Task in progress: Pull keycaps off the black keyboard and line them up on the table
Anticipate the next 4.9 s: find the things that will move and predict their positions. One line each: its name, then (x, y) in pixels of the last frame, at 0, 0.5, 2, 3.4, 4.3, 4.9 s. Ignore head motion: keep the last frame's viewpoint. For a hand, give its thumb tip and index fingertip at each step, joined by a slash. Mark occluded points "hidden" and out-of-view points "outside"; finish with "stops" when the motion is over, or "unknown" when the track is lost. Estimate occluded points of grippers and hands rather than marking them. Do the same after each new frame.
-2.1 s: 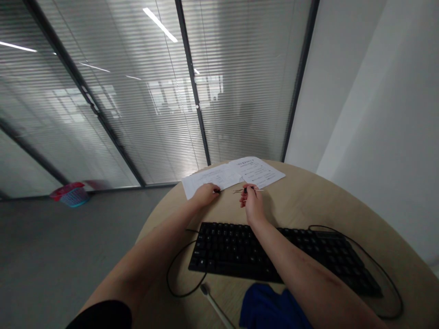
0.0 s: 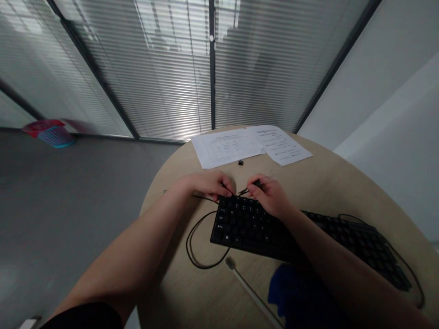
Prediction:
wire keycap puller: (254, 186) (251, 187) (249, 187) (257, 179) (262, 179) (261, 184)
left hand: (230, 197)/(232, 199) (228, 196)/(233, 199) (229, 196)/(232, 198) (236, 186)/(239, 184) (238, 190)/(237, 189) (235, 180)/(240, 171)
right hand: (245, 188)/(247, 189) (243, 190)/(244, 193) (243, 191)/(242, 194) (253, 176)/(248, 179) (264, 171)/(258, 177) (253, 179)/(244, 175)

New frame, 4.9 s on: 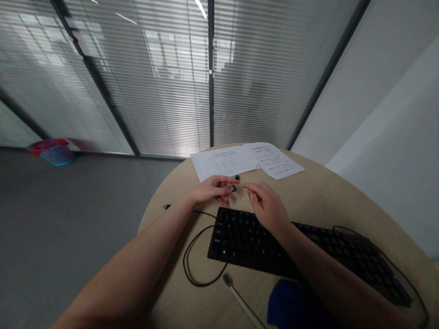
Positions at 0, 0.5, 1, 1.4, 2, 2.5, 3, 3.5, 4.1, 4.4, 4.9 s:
wire keycap puller: (257, 196) (253, 199) (258, 193) (257, 179) (251, 175) (250, 175) (276, 179) (257, 200) (253, 203) stops
black keycap: (233, 188) (238, 193) (243, 190) (248, 180) (241, 176) stops
left hand: (233, 194)/(237, 185) (237, 197)/(235, 193) (230, 184)/(227, 188) (227, 181)/(223, 188) (224, 175)/(223, 181) (224, 175)/(223, 180) (224, 176)/(223, 182) (232, 195)/(225, 201) (235, 205)/(223, 208) (235, 213)/(228, 212) (235, 213)/(228, 212)
right hand: (250, 193)/(241, 188) (242, 197)/(237, 192) (245, 195)/(245, 191) (250, 184)/(249, 182) (243, 180)/(244, 177) (243, 181)/(244, 177) (273, 166)/(263, 172) (253, 196)/(252, 200) (251, 204)/(251, 208) (248, 204)/(247, 209) (247, 202)/(248, 206)

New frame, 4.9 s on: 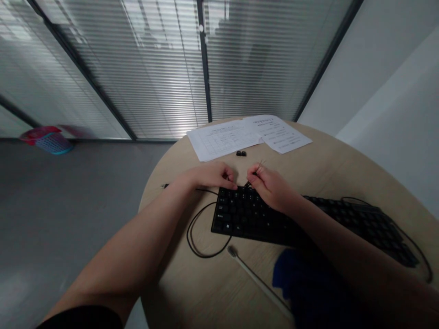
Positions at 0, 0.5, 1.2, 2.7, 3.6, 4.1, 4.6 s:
wire keycap puller: (252, 178) (254, 176) (253, 179) (256, 174) (263, 170) (268, 174) (264, 178)
black keycap: hidden hidden hidden (239, 174) (232, 168) (237, 168) (246, 173)
left hand: (236, 188)/(229, 188) (237, 187)/(229, 187) (240, 179)/(226, 182) (238, 178)/(241, 176) (233, 172)/(235, 169) (238, 173)/(241, 167) (245, 180)/(240, 175)
right hand: (248, 177)/(249, 181) (248, 176)/(250, 180) (247, 179)/(249, 183) (262, 171)/(253, 173) (267, 169)/(258, 170) (260, 172)/(250, 170) (250, 178)/(245, 173)

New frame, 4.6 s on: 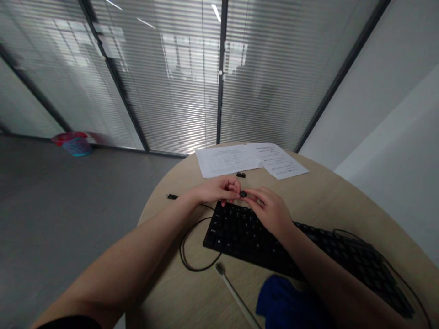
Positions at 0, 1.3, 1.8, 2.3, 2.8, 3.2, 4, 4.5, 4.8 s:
wire keycap puller: (259, 201) (264, 178) (256, 173) (257, 173) (268, 169) (268, 192) (254, 201) stops
black keycap: (243, 194) (256, 180) (249, 175) stops
left hand: (241, 200)/(237, 195) (233, 195)/(225, 199) (234, 193)/(224, 197) (233, 193)/(228, 197) (231, 194)/(229, 196) (235, 201)/(226, 205) (235, 204)/(226, 206) (236, 208)/(229, 208) (236, 207)/(228, 208)
right hand: (246, 199)/(242, 193) (258, 184)/(257, 181) (251, 179)/(250, 176) (250, 180)/(250, 176) (265, 159)/(261, 169) (262, 180)/(264, 193) (254, 196)/(254, 204) (253, 193)/(253, 203) (252, 192)/(253, 203)

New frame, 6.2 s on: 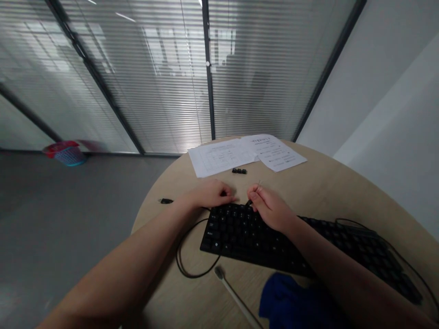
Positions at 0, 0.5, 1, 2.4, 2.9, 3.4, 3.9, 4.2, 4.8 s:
wire keycap puller: (251, 199) (251, 200) (253, 201) (255, 200) (253, 201) (252, 200) (261, 192) (273, 189) (264, 195)
black keycap: hidden hidden hidden hidden hidden hidden (241, 199) (242, 191) (245, 191)
left hand: (236, 200)/(223, 204) (238, 202)/(226, 206) (237, 202)/(226, 207) (237, 201)/(231, 206) (240, 210)/(242, 209) (241, 210)/(243, 210) (238, 202)/(241, 201) (240, 196)/(241, 191) (245, 196)/(244, 191)
right hand: (249, 193)/(249, 202) (247, 201)/(248, 207) (252, 194)/(252, 202) (253, 195)/(253, 202) (251, 194)/(251, 201) (251, 193)/(251, 201) (265, 182)/(260, 190) (269, 189)/(260, 193) (248, 195)/(247, 191)

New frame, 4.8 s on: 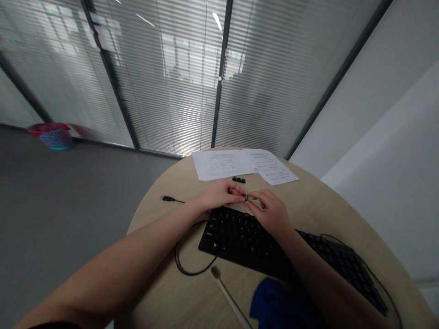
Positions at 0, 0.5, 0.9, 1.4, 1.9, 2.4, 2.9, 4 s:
wire keycap puller: (263, 204) (274, 193) (263, 181) (259, 179) (258, 179) (271, 178) (258, 206) (254, 204)
black keycap: (246, 197) (259, 190) (254, 183) (250, 181) stops
left hand: (245, 202)/(244, 198) (234, 196)/(230, 201) (231, 199)/(229, 203) (232, 202)/(228, 203) (232, 202)/(234, 196) (233, 201)/(230, 202) (234, 206)/(227, 208) (237, 212)/(230, 212)
right hand: (248, 202)/(247, 198) (259, 195)/(261, 190) (256, 185)/(257, 184) (252, 185)/(252, 183) (250, 186)/(250, 180) (268, 167)/(259, 175) (256, 206)/(256, 208) (250, 207)/(249, 213)

